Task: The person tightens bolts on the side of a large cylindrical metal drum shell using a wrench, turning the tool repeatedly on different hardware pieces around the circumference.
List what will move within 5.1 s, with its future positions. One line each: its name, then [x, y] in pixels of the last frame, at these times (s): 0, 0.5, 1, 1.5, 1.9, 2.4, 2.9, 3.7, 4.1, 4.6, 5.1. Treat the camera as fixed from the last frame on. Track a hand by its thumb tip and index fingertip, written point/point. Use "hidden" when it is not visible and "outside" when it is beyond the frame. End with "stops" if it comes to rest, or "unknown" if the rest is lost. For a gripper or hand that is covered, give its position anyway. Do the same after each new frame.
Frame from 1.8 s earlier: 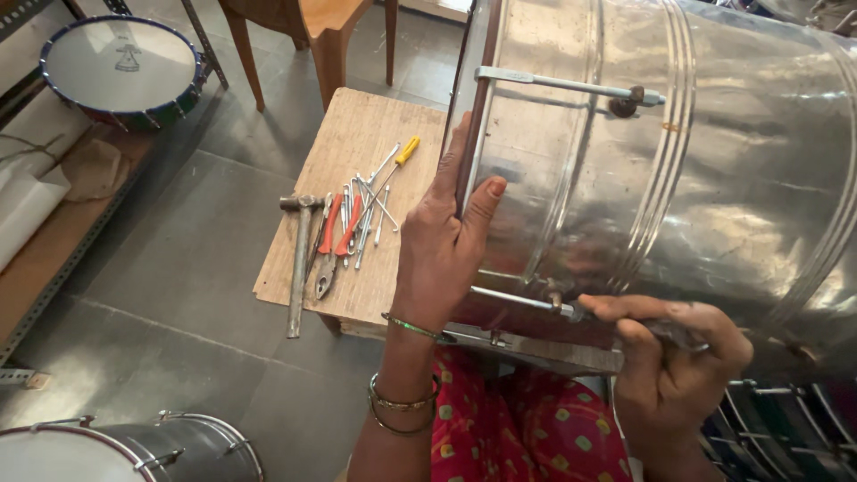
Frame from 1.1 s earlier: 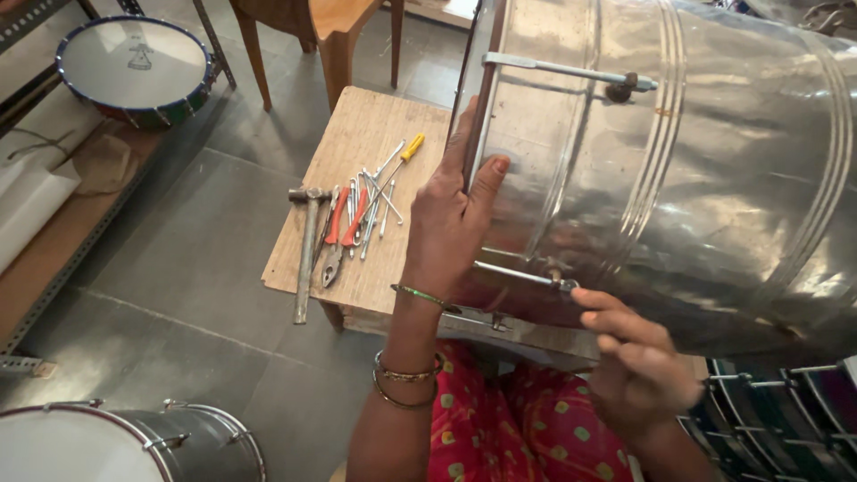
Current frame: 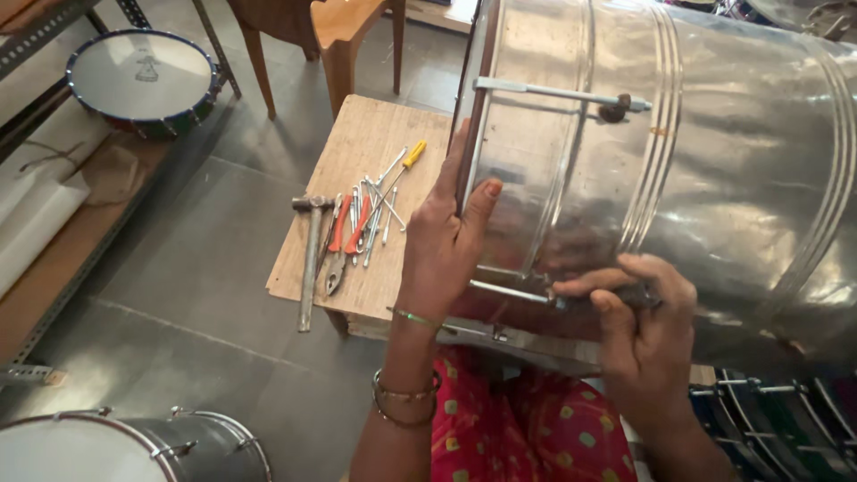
large steel drum shell: [669, 181] [670, 178] [676, 184] [677, 183] [678, 179] [667, 177] [684, 188] [673, 181] [660, 178] [681, 197] [707, 207]
steel open-ended wrench: [623, 295] [640, 315] [636, 306] [631, 316] [578, 337] [603, 316] [636, 281] [571, 346] [580, 330] [591, 299] outside
left hand: [493, 186]/[459, 129] [496, 165]/[463, 107] [500, 171]/[465, 112] [495, 169]/[463, 112] [499, 171]/[465, 111] [501, 171]/[464, 108] [489, 167]/[454, 104] [499, 169]/[463, 108] [501, 177]/[463, 113] [497, 168]/[466, 106] [472, 94]/[426, 42]
right hand: [603, 290]/[632, 254] [651, 304]/[696, 304] [647, 304]/[680, 288] [663, 312]/[691, 307] [568, 373]/[595, 387] [599, 324]/[626, 318] [649, 259]/[662, 246] [544, 371]/[555, 395] [567, 367]/[596, 371] [577, 301]/[594, 266] outside

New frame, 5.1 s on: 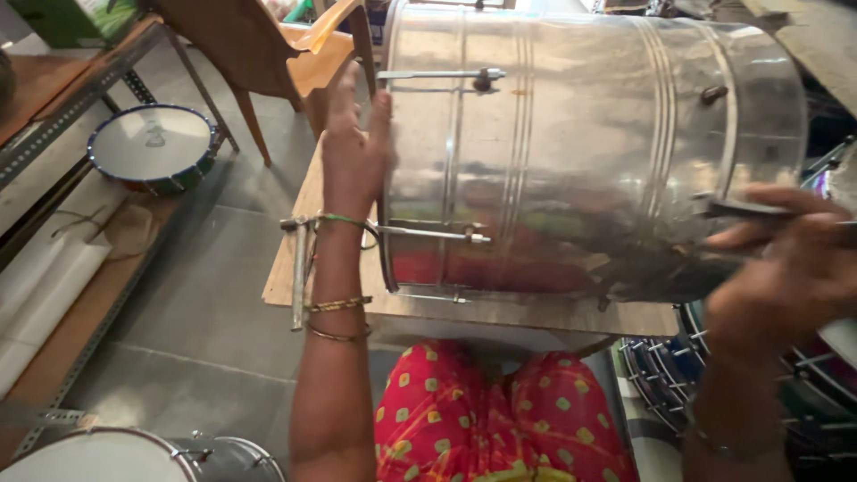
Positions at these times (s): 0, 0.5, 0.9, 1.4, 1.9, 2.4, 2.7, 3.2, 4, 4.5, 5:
large steel drum shell: [589, 158] [586, 151] [581, 156] [603, 174] [613, 210] [596, 166] [605, 164] [591, 149] [584, 148] [594, 145] [601, 154]
steel open-ended wrench: [763, 214] outside hidden hidden hidden [812, 262] [815, 257] [719, 263] [532, 276] [516, 279] [544, 217]
left hand: [388, 97]/[352, 64] [406, 21]/[367, 23] [389, 38]/[382, 49] [374, 153]/[366, 111] [374, 284]/[351, 242] [380, 207]/[363, 164] [396, 212]/[376, 174] [415, 236]/[405, 206] [412, 268]/[379, 246] [411, 268]/[390, 252] [410, 268]/[393, 247]
right hand: [796, 225]/[807, 205] outside/[844, 57] [811, 90]/[793, 88] unknown

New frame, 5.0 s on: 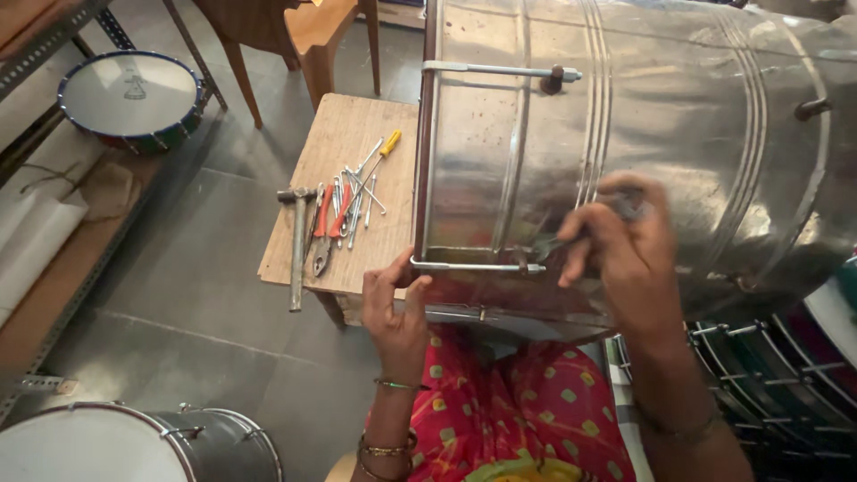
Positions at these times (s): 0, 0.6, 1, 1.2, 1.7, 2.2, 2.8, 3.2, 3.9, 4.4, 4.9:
large steel drum shell: [656, 161] [639, 147] [642, 158] [646, 158] [636, 156] [641, 159] [640, 159] [638, 152] [639, 159] [640, 147] [635, 161]
steel open-ended wrench: [587, 228] [554, 289] [546, 230] [545, 229] [549, 296] [558, 254] [544, 299] [562, 269] [561, 300] [545, 296] [543, 253]
left hand: [428, 274]/[410, 251] [409, 267]/[400, 259] [404, 265]/[395, 259] [411, 258]/[392, 230] [417, 238]/[402, 208] [418, 244]/[397, 203] [419, 245]/[400, 204] [420, 246]/[399, 203] [414, 245]/[396, 206] [420, 246]/[400, 203] [412, 246]/[395, 207]
right hand: [597, 205]/[604, 187] [556, 293]/[575, 284] [553, 202]/[555, 187] [556, 205]/[558, 181] [554, 316]/[557, 312] [561, 239]/[567, 221] [544, 323]/[553, 321] [564, 262]/[579, 246] [571, 309]/[594, 299] [546, 302]/[559, 298] [542, 242]/[547, 208]

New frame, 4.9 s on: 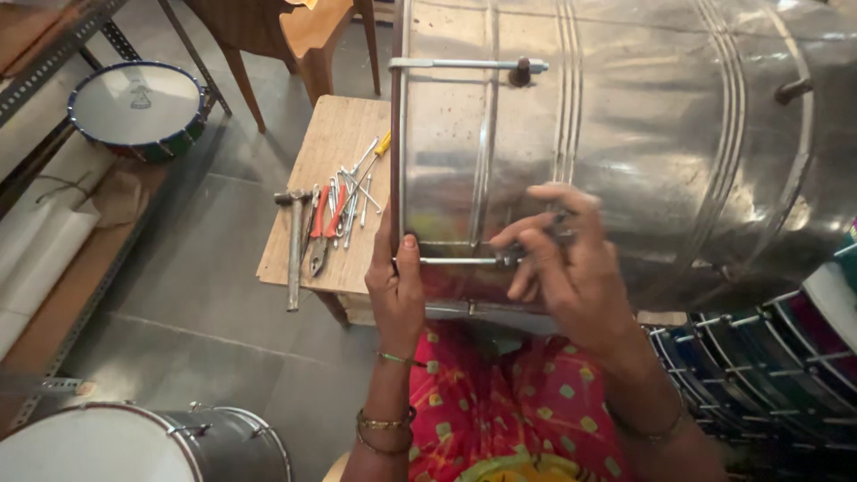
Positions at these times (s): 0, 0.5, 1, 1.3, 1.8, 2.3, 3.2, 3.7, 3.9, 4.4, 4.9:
large steel drum shell: [629, 150] [626, 146] [625, 132] [628, 139] [629, 148] [625, 133] [636, 142] [624, 124] [629, 127] [632, 148] [631, 134]
steel open-ended wrench: [536, 244] [543, 291] [561, 266] [553, 238] [550, 292] [558, 281] [542, 293] [545, 276] [559, 264] [581, 301] [537, 306]
right hand: [534, 233]/[539, 198] [547, 314]/[558, 310] [556, 264]/[573, 254] [549, 231]/[557, 191] [565, 314]/[575, 312] [559, 286]/[586, 281] [545, 329]/[564, 328] [561, 296]/[558, 290] [561, 262]/[581, 245] [598, 325]/[619, 317] [535, 359]/[519, 321]

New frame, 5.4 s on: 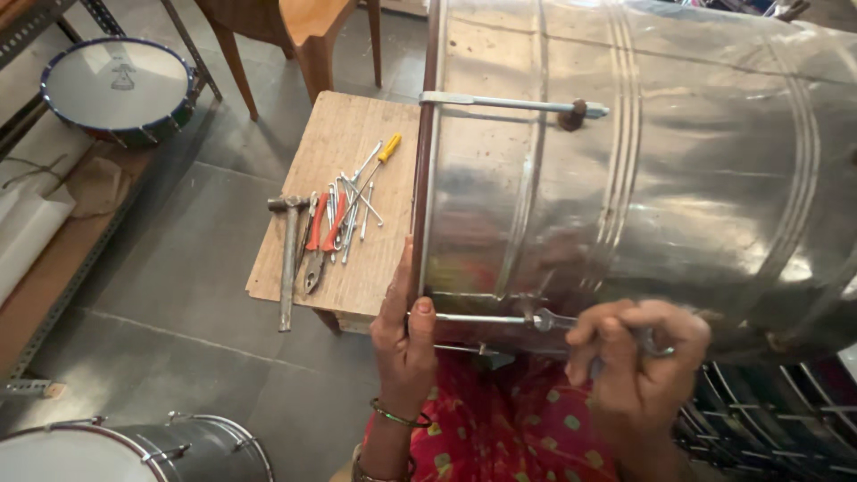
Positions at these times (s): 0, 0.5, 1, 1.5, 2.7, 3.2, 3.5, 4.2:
large steel drum shell: [680, 181] [684, 199] [686, 202] [683, 187] [694, 208] [672, 188] [686, 198] [690, 219]
steel open-ended wrench: [596, 329] [623, 373] [566, 375] [572, 366] [568, 368] [591, 356] [597, 334] [755, 368]
left hand: [421, 299]/[406, 246] [417, 296]/[404, 245] [439, 286]/[408, 233] [438, 284]/[414, 232] [437, 281]/[409, 230] [436, 288]/[411, 237] [435, 282]/[410, 230] [431, 153]/[390, 110]
right hand: [610, 326]/[635, 312] [643, 402]/[672, 390] [545, 418]/[581, 428] [561, 402]/[590, 404] [563, 412]/[592, 420] [598, 360]/[615, 349] [594, 329]/[612, 313] [773, 365]/[811, 354]

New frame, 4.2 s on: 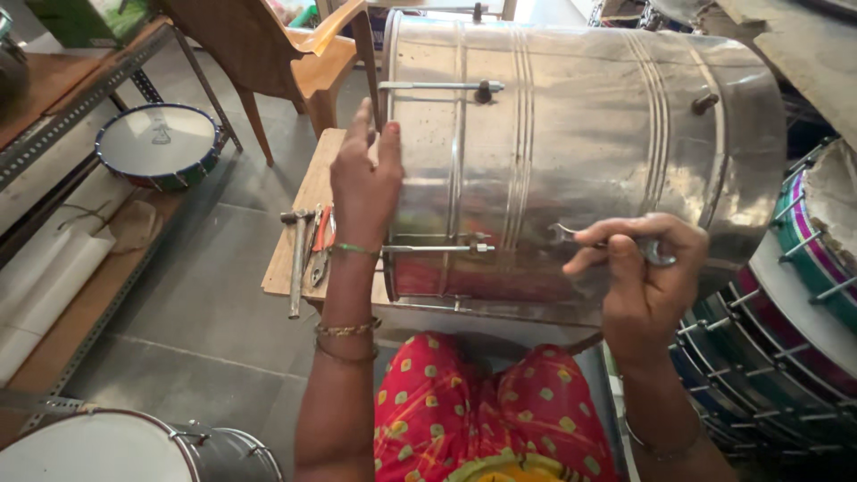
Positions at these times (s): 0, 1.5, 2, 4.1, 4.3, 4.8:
large steel drum shell: [583, 163] [595, 178] [599, 199] [560, 193] [576, 189] [580, 171]
steel open-ended wrench: [611, 242] [613, 246] hidden hidden [814, 254] [762, 272]
left hand: [393, 126]/[365, 100] [394, 183]/[358, 136] [376, 293]/[342, 246] [324, 242]/[296, 214] [361, 264]/[328, 227] [377, 234]/[338, 195]
right hand: [621, 238]/[640, 224] [640, 259]/[666, 240] [689, 207]/[703, 194] [828, 310]/[822, 292] [821, 294]/[813, 272] [825, 267]/[815, 245]

